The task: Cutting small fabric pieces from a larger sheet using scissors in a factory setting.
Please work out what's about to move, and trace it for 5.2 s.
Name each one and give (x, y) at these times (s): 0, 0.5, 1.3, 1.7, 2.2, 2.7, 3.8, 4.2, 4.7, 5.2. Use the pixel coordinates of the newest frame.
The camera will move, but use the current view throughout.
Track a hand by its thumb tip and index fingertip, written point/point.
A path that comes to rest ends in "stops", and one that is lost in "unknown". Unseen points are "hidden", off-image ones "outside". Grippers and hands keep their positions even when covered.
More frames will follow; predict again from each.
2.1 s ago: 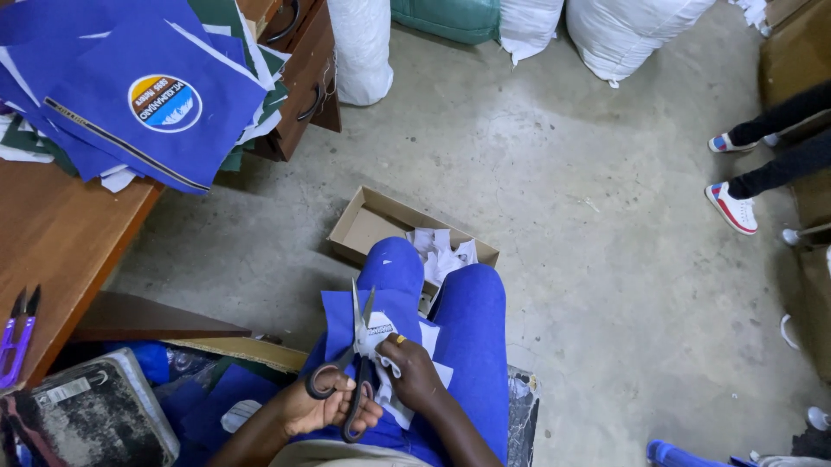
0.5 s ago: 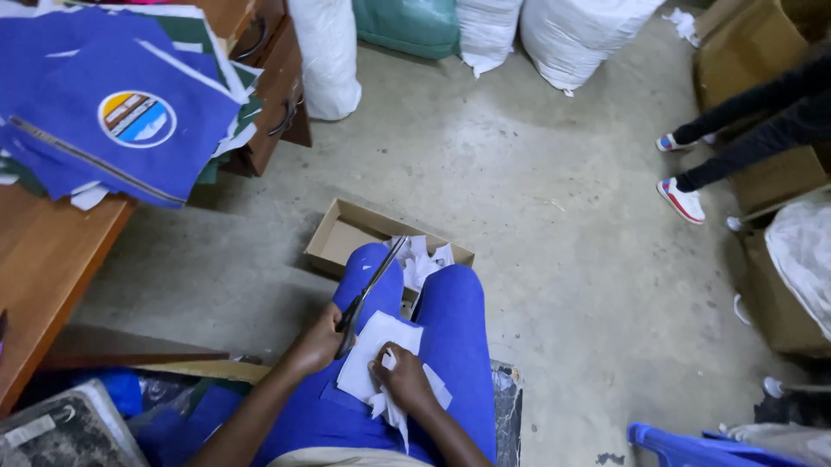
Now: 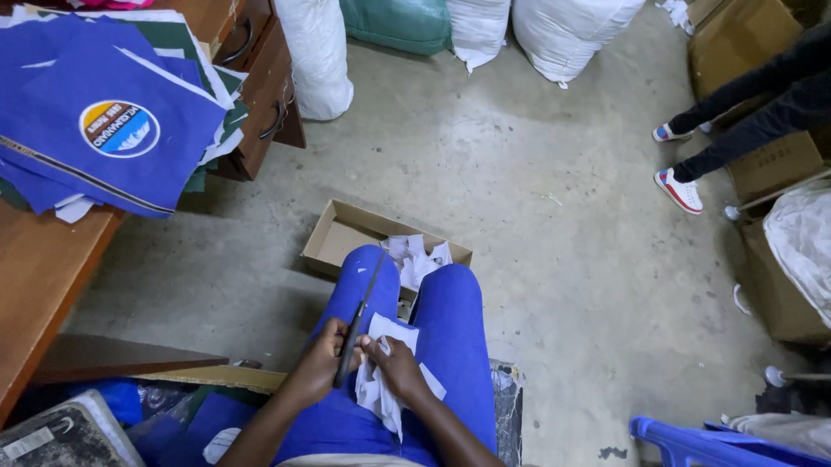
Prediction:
black-handled scissors: (358, 318) (327, 301) (299, 424) (317, 402) (321, 401) (322, 388) (313, 383) (296, 383) (336, 423) (296, 414)
blue fabric piece with white backing: (377, 363) (370, 366) (357, 347) (355, 347) (351, 348) (346, 346) (334, 358) (333, 361) (345, 336) (351, 336)
bunch of white fabric scraps: (397, 400) (411, 397) (385, 383) (383, 388) (389, 388) (380, 401) (393, 401) (391, 394) (383, 345) (396, 365)
left hand: (364, 352)/(351, 341) (351, 346)/(347, 335) outside/(288, 456) (308, 447)/(303, 451) (310, 454)/(313, 457) (315, 444)/(318, 448) (307, 427)/(301, 434) (273, 419)/(268, 418) (308, 459)/outside (295, 454)/(294, 437)
right hand: (364, 340)/(374, 364) (376, 352)/(374, 342) (371, 327)/(372, 310) (364, 328)/(367, 313) (360, 327)/(371, 311) (350, 337)/(359, 327) (371, 360)/(355, 350) (352, 319)/(358, 338) (353, 316)/(362, 322) (359, 312)/(359, 313)

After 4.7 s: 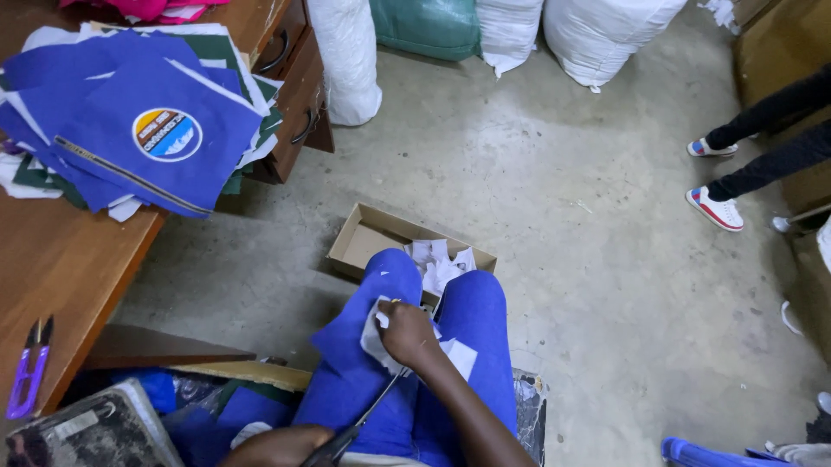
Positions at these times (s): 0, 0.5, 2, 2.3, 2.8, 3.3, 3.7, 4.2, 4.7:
black-handled scissors: (357, 423) (319, 412) (364, 371) (346, 386) (325, 402) (298, 431) (311, 422) (337, 382) (342, 381)
blue fabric piece with white backing: (367, 337) (374, 337) (373, 345) (369, 348) (370, 353) (366, 364) (364, 358) (365, 368) (367, 368)
bunch of white fabric scraps: (405, 348) (417, 369) (413, 386) (417, 397) (414, 396) (414, 386) (404, 383) (397, 398) (395, 400)
left hand: (330, 456)/outside (317, 451)/(317, 433) (362, 403)/(373, 416) (337, 429)/(334, 444) (310, 447)/(310, 442) (284, 464)/(288, 462) (293, 464)/(302, 455) (321, 428)/(323, 434) (334, 423)/(335, 435)
right hand: (376, 317)/(385, 324) (382, 314)/(382, 315) (377, 337)/(388, 343) (389, 346)/(390, 347) (394, 330)/(385, 326) (378, 334)/(378, 332) (375, 324)/(381, 331) (362, 339)/(373, 357) (359, 349)/(370, 363)

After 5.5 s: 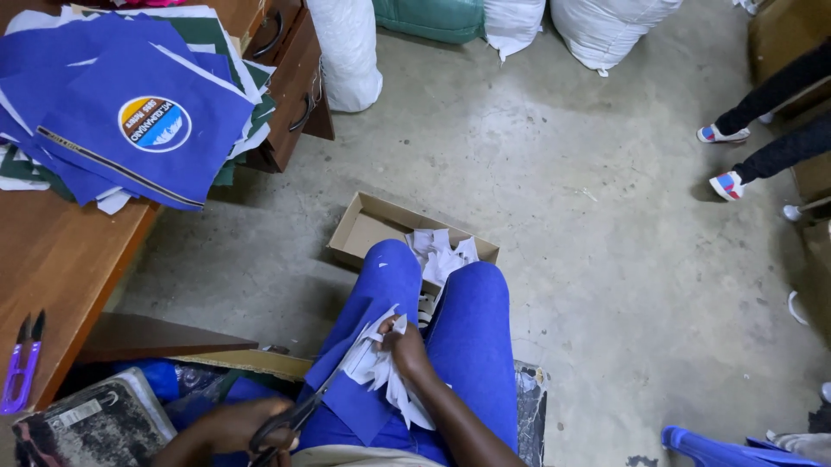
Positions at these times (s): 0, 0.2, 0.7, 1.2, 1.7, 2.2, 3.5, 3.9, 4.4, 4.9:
black-handled scissors: (319, 392) (328, 395) (365, 379) (357, 373) (352, 381) (344, 387) (336, 408) (334, 410) (336, 406) (338, 403)
blue fabric piece with white backing: (357, 374) (363, 376) (376, 339) (369, 335) (364, 339) (359, 347) (349, 374) stops
bunch of white fabric scraps: (405, 393) (407, 392) (409, 373) (400, 384) (400, 391) (392, 391) (398, 398) (405, 403) (416, 402) (414, 404)
left hand: (296, 436)/(300, 431) (308, 436)/(310, 438) (360, 423)/(368, 437) (358, 415)/(363, 429) (353, 424)/(364, 436) (333, 428)/(336, 437) (320, 452)/(328, 461) (312, 451)/(314, 450) (316, 447)/(326, 457) (326, 443)/(329, 453)
right hand: (388, 333)/(382, 332) (372, 314)/(370, 325) (377, 310)/(385, 316) (367, 319)/(387, 335) (368, 329)/(379, 343) (369, 356)/(379, 370) (370, 388)/(381, 396) (391, 406)/(377, 405) (392, 409)/(374, 406) (379, 413)/(377, 418)

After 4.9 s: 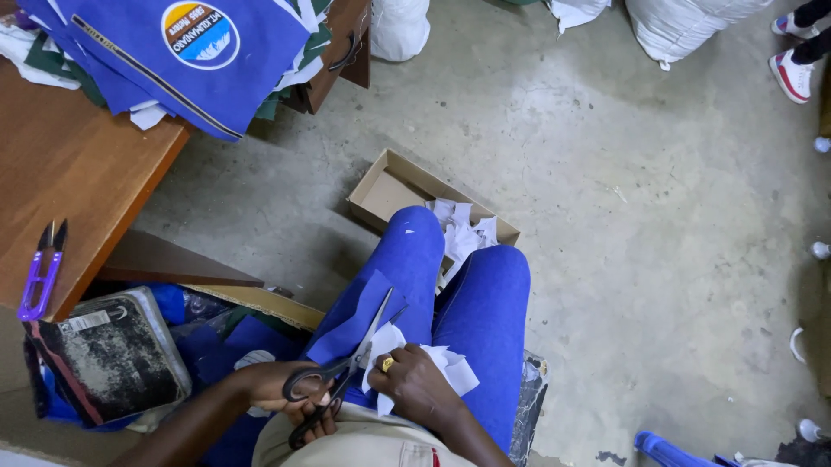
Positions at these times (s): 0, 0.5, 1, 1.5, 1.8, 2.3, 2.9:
black-handled scissors: (351, 362) (353, 361) (358, 361) (354, 360) (354, 359) (348, 363) (316, 315)
bunch of white fabric scraps: (426, 376) (414, 372) (424, 387) (419, 385) (411, 377) stops
left hand: (334, 399)/(335, 408) (331, 400)/(322, 404) (338, 407)/(331, 425) (333, 405)/(328, 413) (327, 402)/(324, 416) (323, 402)/(320, 402) (312, 343)/(309, 349)
right hand: (389, 379)/(387, 383) (391, 371)/(383, 360) (383, 341)/(385, 348) (380, 335)/(387, 325) (374, 349)/(387, 357) (376, 359)/(394, 365) (377, 368)/(377, 362)

